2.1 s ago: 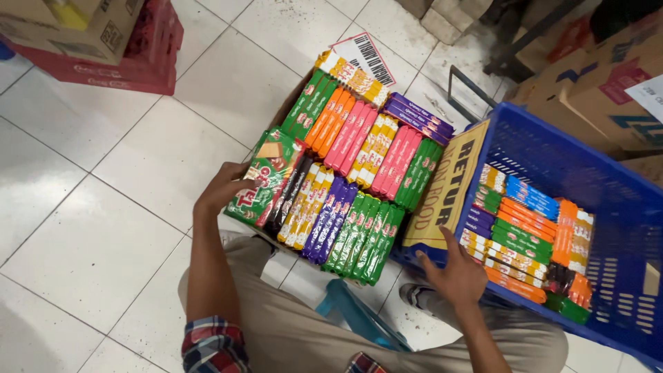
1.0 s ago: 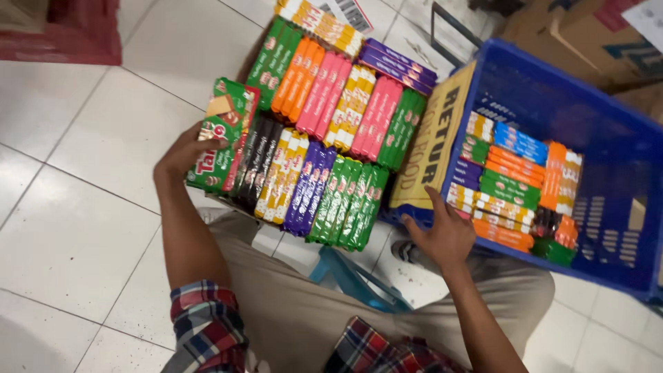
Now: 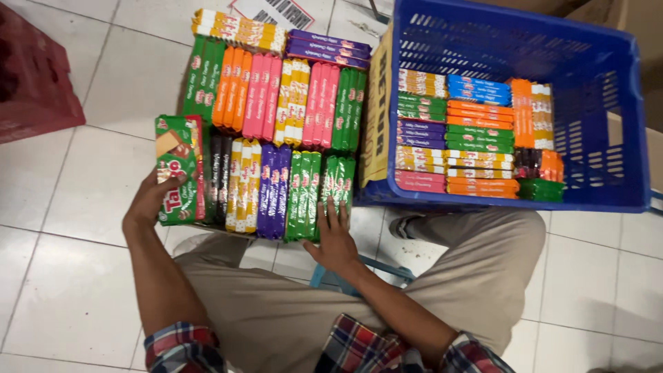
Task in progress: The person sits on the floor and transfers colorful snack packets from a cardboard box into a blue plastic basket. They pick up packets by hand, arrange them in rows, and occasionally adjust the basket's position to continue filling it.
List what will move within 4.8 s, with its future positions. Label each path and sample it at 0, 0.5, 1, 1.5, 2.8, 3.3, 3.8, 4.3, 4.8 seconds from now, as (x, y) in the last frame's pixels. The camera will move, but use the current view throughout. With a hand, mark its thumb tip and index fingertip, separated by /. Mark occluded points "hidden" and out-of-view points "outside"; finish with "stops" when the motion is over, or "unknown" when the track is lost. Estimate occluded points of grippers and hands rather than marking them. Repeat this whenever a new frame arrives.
green Tango wafer packet stack: (180, 170) (180, 172) (182, 173) (181, 173) (171, 161) (156, 174) stops
left hand: (185, 179)/(177, 164) (184, 181)/(176, 164) (188, 182)/(178, 165) (191, 179)/(168, 154) (192, 188)/(149, 151) (256, 182)/(231, 154) (435, 195)/(422, 184) (437, 181)/(426, 184) (431, 185)/(423, 182)
right hand: (304, 244)/(320, 204) (281, 231)/(287, 194) (255, 231)/(255, 190) (234, 230)/(237, 190) (219, 237)/(211, 199) (305, 255)/(299, 221) (518, 201)/(523, 190) (521, 162)/(533, 165) (523, 160)/(521, 161)

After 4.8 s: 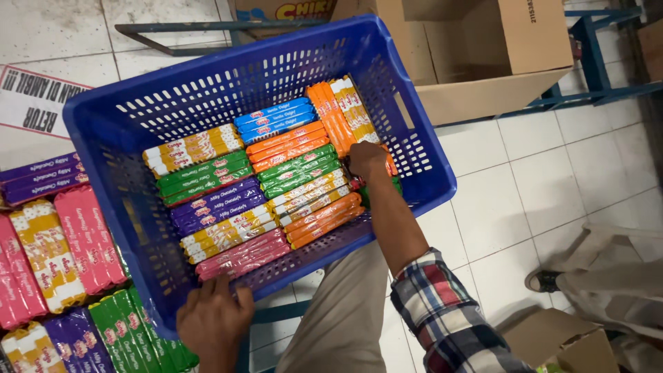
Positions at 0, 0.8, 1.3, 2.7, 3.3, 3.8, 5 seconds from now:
dark brown Tango wafer packet stack: (355, 173) (361, 165) (358, 158) outside outside outside outside
left hand: (233, 286)/(227, 283) (234, 283)/(229, 287) (232, 283)/(227, 287) outside outside outside outside
right hand: (358, 163)/(360, 162) (374, 146)/(377, 148) (348, 170)/(352, 135) (157, 359)/(135, 316) (164, 341)/(145, 304) (155, 352)/(134, 318) (157, 345)/(142, 312)

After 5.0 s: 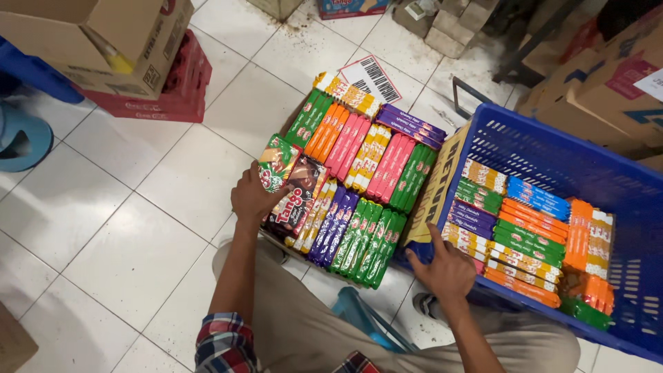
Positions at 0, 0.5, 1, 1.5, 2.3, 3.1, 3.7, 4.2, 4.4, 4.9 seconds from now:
green Tango wafer packet stack: (269, 174) (267, 175) (252, 177) stops
green Tango wafer packet stack: (585, 314) (585, 314) (585, 314) (585, 314) (568, 315) (653, 331) (582, 328) (346, 226) (325, 211) (319, 207)
left hand: (290, 188)/(255, 162) (287, 192)/(253, 163) (290, 197)/(272, 167) (454, 291)/(465, 272) (508, 290)/(499, 273) (507, 293)/(500, 274) (547, 371)/(584, 281) (356, 242)/(335, 203) (340, 222)/(319, 186) (336, 211)/(314, 186)
right hand: (409, 251)/(429, 226) (410, 251)/(428, 226) (408, 253)/(425, 225) (478, 279)/(491, 265) (558, 295)/(573, 308) outside (611, 369)/(613, 309) (424, 256)/(434, 238) (419, 253)/(437, 246) (418, 251)/(436, 250)

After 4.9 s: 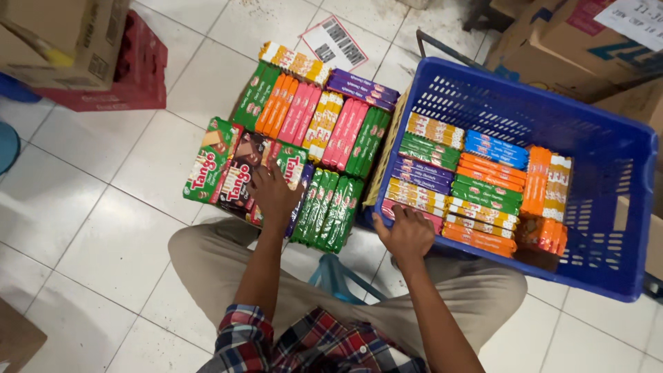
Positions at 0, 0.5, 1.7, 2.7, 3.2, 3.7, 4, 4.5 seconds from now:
orange Tango wafer packet stack: (551, 236) (551, 236) (551, 236) (555, 233) (580, 235) (325, 203) (314, 194) (309, 194)
left hand: (298, 184)/(272, 161) (298, 190)/(277, 164) (437, 235)/(430, 225) (438, 224)/(425, 222) (469, 261)/(451, 205) (330, 230)/(300, 194) (328, 212)/(304, 181) (324, 211)/(301, 186)
right hand: (375, 214)/(394, 212) (376, 216)/(396, 215) (523, 235)/(529, 229) (547, 225)/(577, 210) (590, 252)/outside (383, 206)/(397, 177) (359, 220)/(379, 184) (360, 221)/(378, 186)

